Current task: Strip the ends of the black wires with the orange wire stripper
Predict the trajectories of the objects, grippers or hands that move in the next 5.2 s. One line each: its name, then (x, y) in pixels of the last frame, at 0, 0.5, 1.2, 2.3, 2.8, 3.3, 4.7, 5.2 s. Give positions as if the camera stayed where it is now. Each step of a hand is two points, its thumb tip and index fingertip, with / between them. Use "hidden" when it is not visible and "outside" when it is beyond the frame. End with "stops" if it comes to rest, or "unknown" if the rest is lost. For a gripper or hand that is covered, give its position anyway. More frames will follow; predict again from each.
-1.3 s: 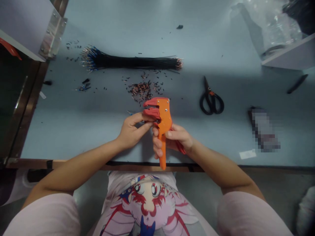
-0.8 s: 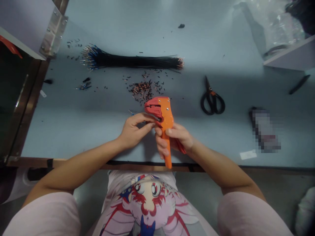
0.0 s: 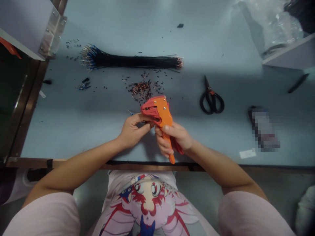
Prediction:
orange wire stripper: (165, 117) (170, 107) (167, 110) (165, 116) (167, 116) (167, 116) (168, 110) (165, 115)
short black wire: (141, 117) (126, 106) (125, 102) (133, 107) (133, 107) (133, 108) (123, 101) (132, 109)
left hand: (153, 123)/(157, 122) (136, 106)/(137, 104) (133, 102)/(134, 101) (138, 108)/(140, 108) (137, 108)/(140, 109) (138, 108)/(140, 108) (129, 99)/(131, 99) (139, 108)/(141, 107)
right hand: (163, 125)/(163, 135) (171, 108)/(163, 114) (160, 121)/(158, 120) (159, 129)/(157, 127) (160, 127)/(159, 129) (160, 127)/(160, 130) (165, 116)/(163, 119) (162, 128)/(157, 127)

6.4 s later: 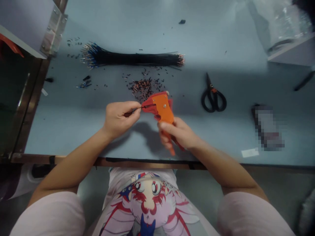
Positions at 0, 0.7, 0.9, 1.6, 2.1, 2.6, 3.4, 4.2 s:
orange wire stripper: (165, 115) (169, 108) (164, 111) (163, 116) (164, 116) (166, 113) (167, 108) (164, 112)
short black wire: (133, 110) (128, 103) (127, 104) (134, 108) (133, 109) (133, 109) (128, 102) (125, 101)
left hand: (139, 109)/(141, 111) (135, 102)/(136, 102) (135, 104)/(137, 104) (140, 107)/(142, 110) (139, 108)/(141, 112) (139, 108)/(141, 112) (136, 102)/(139, 100) (135, 100)/(136, 99)
right hand: (159, 124)/(164, 133) (163, 118)/(161, 118) (161, 123)/(157, 123) (159, 128)/(156, 129) (159, 125)/(158, 131) (160, 119)/(163, 130) (162, 117)/(160, 119) (162, 117)/(157, 119)

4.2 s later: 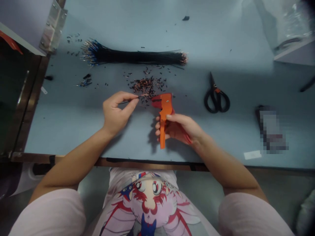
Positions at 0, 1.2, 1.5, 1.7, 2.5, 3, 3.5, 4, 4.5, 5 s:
orange wire stripper: (166, 112) (169, 113) (170, 109) (167, 115) (168, 115) (168, 118) (169, 117) (169, 116) (177, 104) (170, 107)
short black wire: (127, 101) (133, 107) (129, 105) (133, 104) (140, 116) (145, 118) (146, 119) (146, 120) (140, 109) (130, 103)
left hand: (136, 99)/(138, 99) (139, 106)/(141, 104) (136, 104)/(139, 103) (140, 105)/(142, 104) (148, 116)/(151, 115) (153, 121)/(158, 120) (154, 121)/(159, 121) (154, 122)/(158, 122) (145, 110)/(148, 108) (138, 104)/(140, 102)
right hand: (164, 117)/(159, 119) (160, 131)/(158, 121) (164, 121)/(159, 117) (164, 129)/(157, 127) (166, 131)/(157, 128) (167, 133)/(158, 133) (167, 127)/(162, 132) (165, 126)/(165, 136) (175, 105)/(168, 112) (165, 111)/(162, 115)

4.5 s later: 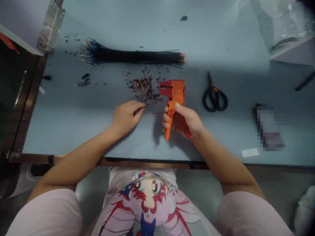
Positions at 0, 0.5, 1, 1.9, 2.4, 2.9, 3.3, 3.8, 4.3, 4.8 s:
orange wire stripper: (176, 103) (169, 106) (171, 103) (170, 103) (170, 103) (170, 104) (167, 108) (165, 113) (163, 116) (165, 116)
short black wire: (139, 109) (129, 102) (113, 91) (116, 91) (122, 97) (130, 101) (124, 98) (131, 104) (134, 107) (134, 107)
left hand: (144, 110)/(147, 107) (137, 103)/(139, 101) (118, 92)/(119, 92) (122, 91)/(123, 92) (128, 95)/(130, 94) (138, 101)/(141, 99) (132, 96)/(134, 94) (137, 103)/(138, 104) (140, 106)/(140, 107) (141, 106)/(141, 107)
right hand: (174, 104)/(167, 111) (164, 110)/(161, 114) (170, 111)/(161, 110) (167, 111)/(161, 109) (167, 111)/(161, 108) (166, 110)/(161, 108) (161, 121)/(156, 116) (160, 129)/(155, 124) (157, 131)/(155, 129) (158, 130)/(156, 130)

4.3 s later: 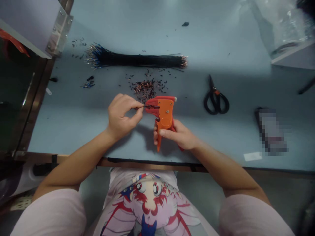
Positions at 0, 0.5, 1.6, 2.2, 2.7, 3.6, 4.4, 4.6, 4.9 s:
orange wire stripper: (165, 118) (167, 118) (169, 115) (171, 109) (169, 114) (168, 117) (170, 116) (170, 115) (205, 93)
short black wire: (136, 108) (137, 109) (136, 110) (129, 102) (134, 105) (137, 109) (136, 111) (136, 110) (125, 101)
left hand: (142, 108)/(142, 109) (143, 108)/(143, 108) (143, 109)/(143, 110) (136, 101)/(138, 102) (141, 105)/(143, 106) (143, 108)/(144, 110) (143, 110)/(143, 112) (143, 110)/(144, 112) (133, 101)/(134, 101)
right hand: (159, 132)/(157, 130) (160, 131)/(158, 131) (162, 125)/(167, 137) (166, 120)/(163, 119) (165, 127)/(159, 126) (163, 127)/(160, 131) (165, 124)/(169, 137) (163, 124)/(165, 135) (199, 91)/(192, 101)

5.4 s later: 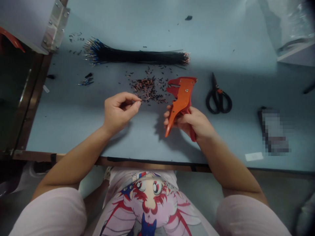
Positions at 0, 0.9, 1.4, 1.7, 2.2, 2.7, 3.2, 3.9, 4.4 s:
orange wire stripper: (182, 100) (170, 112) (171, 114) (166, 114) (167, 115) (168, 116) (168, 116) (169, 117) (202, 95)
short black wire: (130, 102) (132, 102) (135, 104) (132, 101) (129, 100) (135, 103) (137, 107) (136, 109) (127, 101)
left hand: (139, 103)/(139, 103) (140, 102)/(142, 102) (143, 104)/(143, 105) (139, 101)/(140, 102) (136, 98)/(137, 98) (141, 104)/(143, 105) (144, 107)/(146, 108) (144, 107)/(145, 109) (136, 101)/(138, 102)
right hand: (177, 122)/(170, 108) (166, 124)/(159, 120) (166, 124)/(160, 125) (162, 124)/(159, 120) (163, 133)/(157, 124) (163, 129)/(159, 127) (162, 129)/(159, 128) (161, 126)/(163, 134) (195, 94)/(187, 106)

